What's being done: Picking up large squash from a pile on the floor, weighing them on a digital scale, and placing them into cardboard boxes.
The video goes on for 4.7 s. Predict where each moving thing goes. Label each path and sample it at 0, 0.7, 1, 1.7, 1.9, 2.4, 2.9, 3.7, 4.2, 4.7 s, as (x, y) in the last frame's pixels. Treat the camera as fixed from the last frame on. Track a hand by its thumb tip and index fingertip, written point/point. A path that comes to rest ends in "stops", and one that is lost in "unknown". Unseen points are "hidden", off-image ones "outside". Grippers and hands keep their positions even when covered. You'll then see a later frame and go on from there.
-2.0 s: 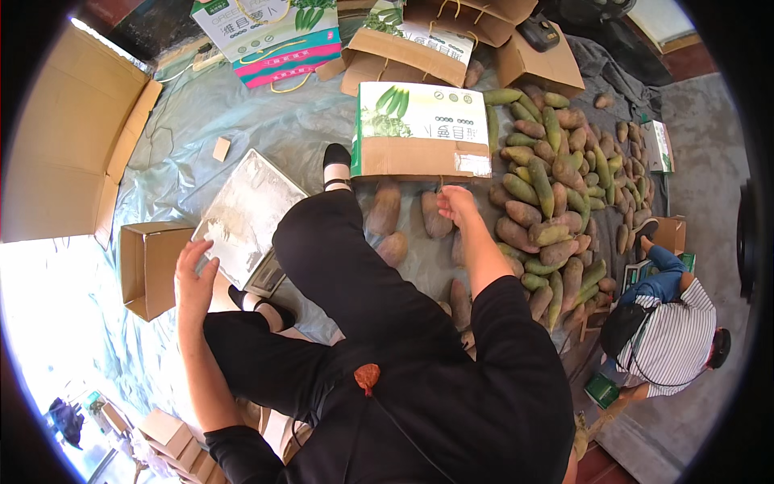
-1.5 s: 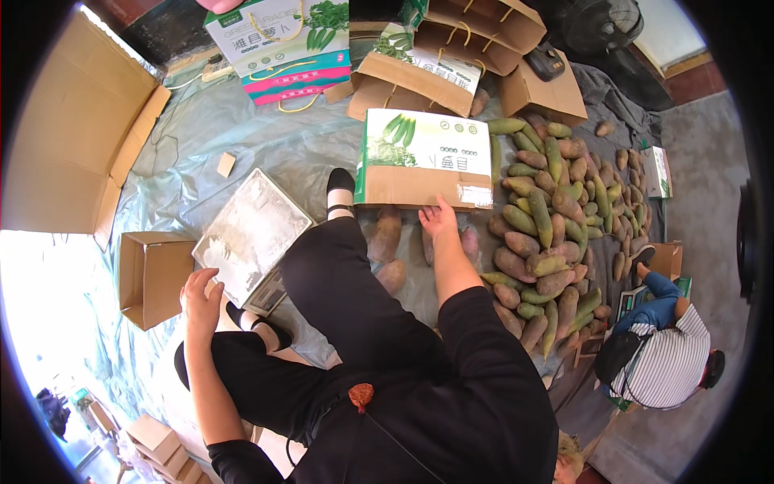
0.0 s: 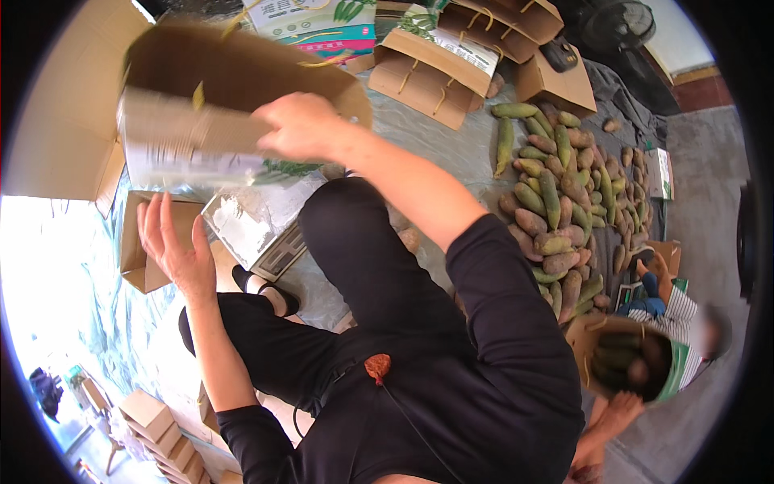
cardboard gift box with yellow handles: (236, 115) (248, 193) (251, 188) (260, 188) (256, 187) (256, 183) (250, 191) (251, 191) (248, 203) (256, 190)
short brown squash: hidden (422, 259) (422, 259) (422, 259) (447, 270) (434, 258) (402, 149) (219, 239) (242, 222) (242, 222)
left hand: (195, 218)/(170, 191) (234, 270)/(233, 255) (229, 262)/(229, 250) (233, 264)/(236, 250) (232, 265)/(234, 251) (234, 264)/(239, 249) (231, 266)/(242, 247) (237, 266)/(243, 260) (223, 265)/(230, 255) (221, 263)/(226, 252)
right hand: (263, 145)/(257, 129) (293, 146)/(285, 140) (416, 147)/(412, 139) (450, 258)/(470, 248) (445, 264)/(470, 260) (434, 264)/(454, 248) (422, 154)/(438, 103) (234, 249)/(211, 225) (247, 167)/(232, 139) (431, 196)/(433, 187)

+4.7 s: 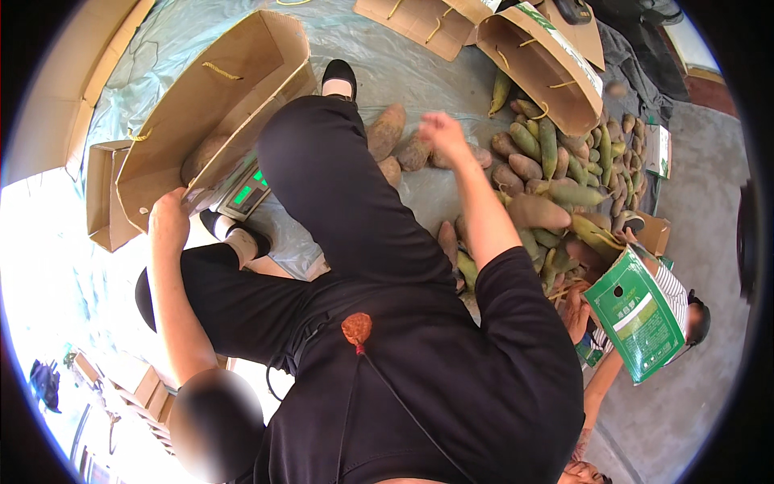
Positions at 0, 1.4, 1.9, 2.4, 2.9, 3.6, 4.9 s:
long pinkish-brown squash: (476, 157) (451, 157) (458, 160) (452, 110) outside (225, 100) hidden
right hand: (418, 127)/(421, 117) (454, 163)/(446, 142) (453, 162)/(447, 147) (447, 117)/(470, 91) outside (227, 83)/(253, 76) (437, 232)/(453, 218)

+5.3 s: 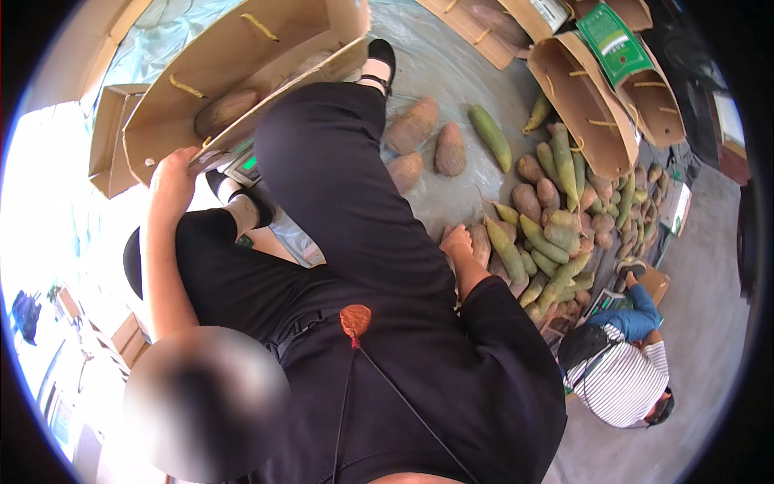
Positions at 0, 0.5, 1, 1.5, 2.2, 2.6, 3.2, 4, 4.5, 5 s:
cardboard gift box with yellow handles: (248, 85) (245, 80) (240, 77) (243, 76) (248, 81) (245, 82) (239, 75) (229, 81) (234, 89) (243, 86)
slender brown squash: (450, 252) (466, 221) (442, 15) (264, 64) (286, 56) stops
oval brown squash: (450, 149) (450, 149) (450, 149) (450, 149) (450, 149) (450, 147) (458, 118) (244, 57) (249, 98) (249, 98)
right hand: (445, 232)/(459, 230) (460, 224)/(473, 209) (466, 35)/outside (272, 29)/(288, 3) (448, 124)/(457, 113) (444, 157)/(475, 142) (454, 123)/(461, 119) (247, 75)/(233, 31) (350, 27)/outside (431, 151)/(431, 143)

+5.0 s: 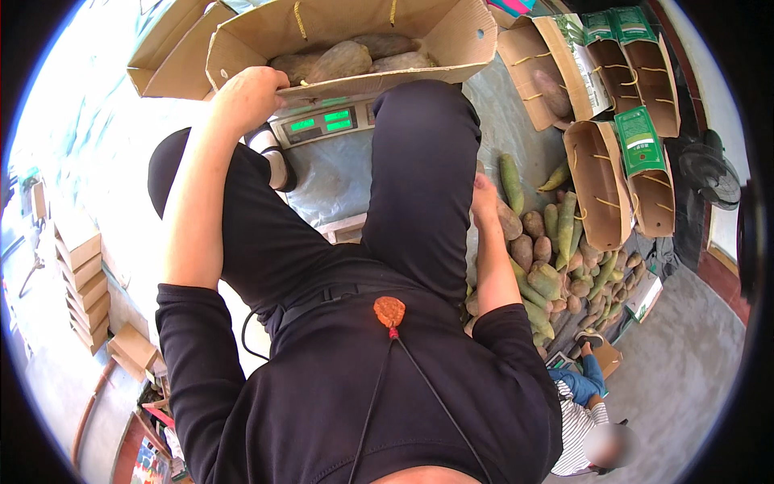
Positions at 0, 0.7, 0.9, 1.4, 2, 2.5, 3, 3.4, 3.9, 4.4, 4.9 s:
long green squash: (512, 183) (512, 183) (512, 183) (512, 183) (514, 170) (517, 170) (521, 170) (584, 102) (405, 31) (393, 42) (393, 42)
right hand: (463, 179)/(463, 172) (446, 211)/(445, 206) (447, 214)/(448, 209) (460, 204)/(464, 200) (507, 185)/(526, 170) (497, 186)/(509, 169) (514, 174)/(529, 164) (605, 118)/(620, 116) (491, 33)/(506, 17) (494, 174)/(498, 168) (455, 232)/(458, 231)

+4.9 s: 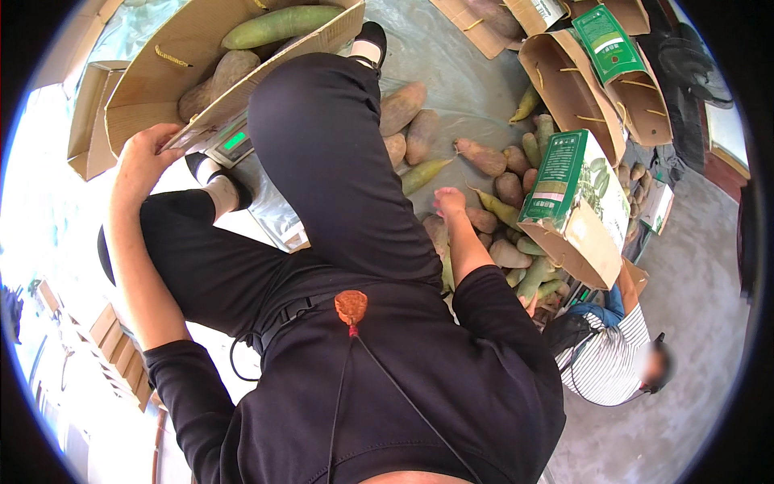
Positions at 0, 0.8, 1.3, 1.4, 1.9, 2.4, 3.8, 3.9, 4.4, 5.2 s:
cardboard gift box with yellow handles: (230, 70) (232, 56) (222, 59) (219, 63) (203, 76) (209, 75) (254, 41) (226, 54) (234, 51) (221, 51)
tapered yellow-green squash: (423, 175) (443, 155) outside outside (253, 80) stops
left hand: (177, 152)/(176, 131) (190, 146)/(186, 126) (185, 148)/(181, 125) (185, 149)/(180, 126) (182, 153)/(176, 133) (190, 136)/(178, 120) (101, 134)/(94, 128) (113, 138)/(109, 132) (139, 130)/(146, 126) (136, 145)/(147, 150)
right hand: (432, 191)/(436, 189) (425, 167)/(447, 154) (429, 34)/outside (367, 0)/outside (225, 25)/outside (430, 95)/(430, 85) outside outside outside outside

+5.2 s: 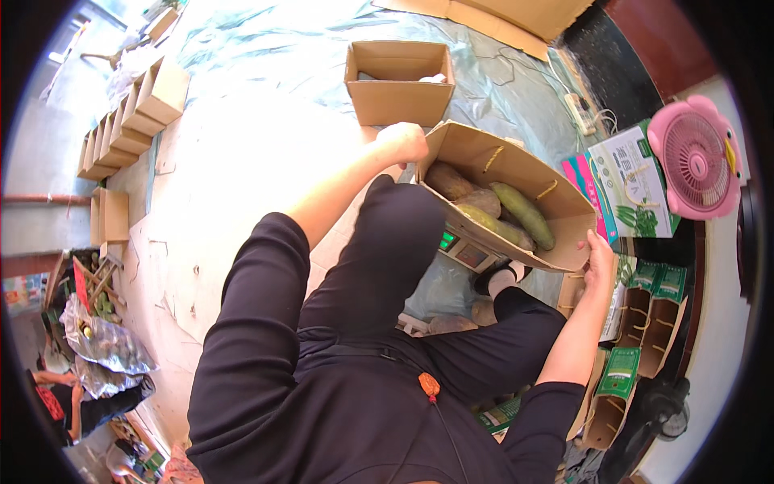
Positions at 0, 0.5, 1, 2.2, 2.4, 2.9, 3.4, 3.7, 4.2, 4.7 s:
cardboard gift box with yellow handles: (505, 200) (392, 154) (256, 251) (248, 264) (249, 261) (248, 272) (228, 304) hidden hidden hidden
left hand: (416, 149)/(410, 158) (297, 150)/(291, 148) (195, 266)/(192, 266) (311, 250)/(313, 239) (311, 258)/(310, 247) (295, 273)/(297, 265) (250, 315)/(253, 307) (284, 239)/(286, 234) (487, 152)/(498, 142) (495, 216)/(502, 206)
right hand: (589, 230)/(584, 228) (508, 150)/(513, 144) (301, 235)/(321, 203) (512, 248)/(516, 237) (483, 270)/(489, 263) (467, 285)/(476, 279) (470, 280)/(472, 275) (500, 226)/(507, 214) (594, 434)/(603, 437) outside

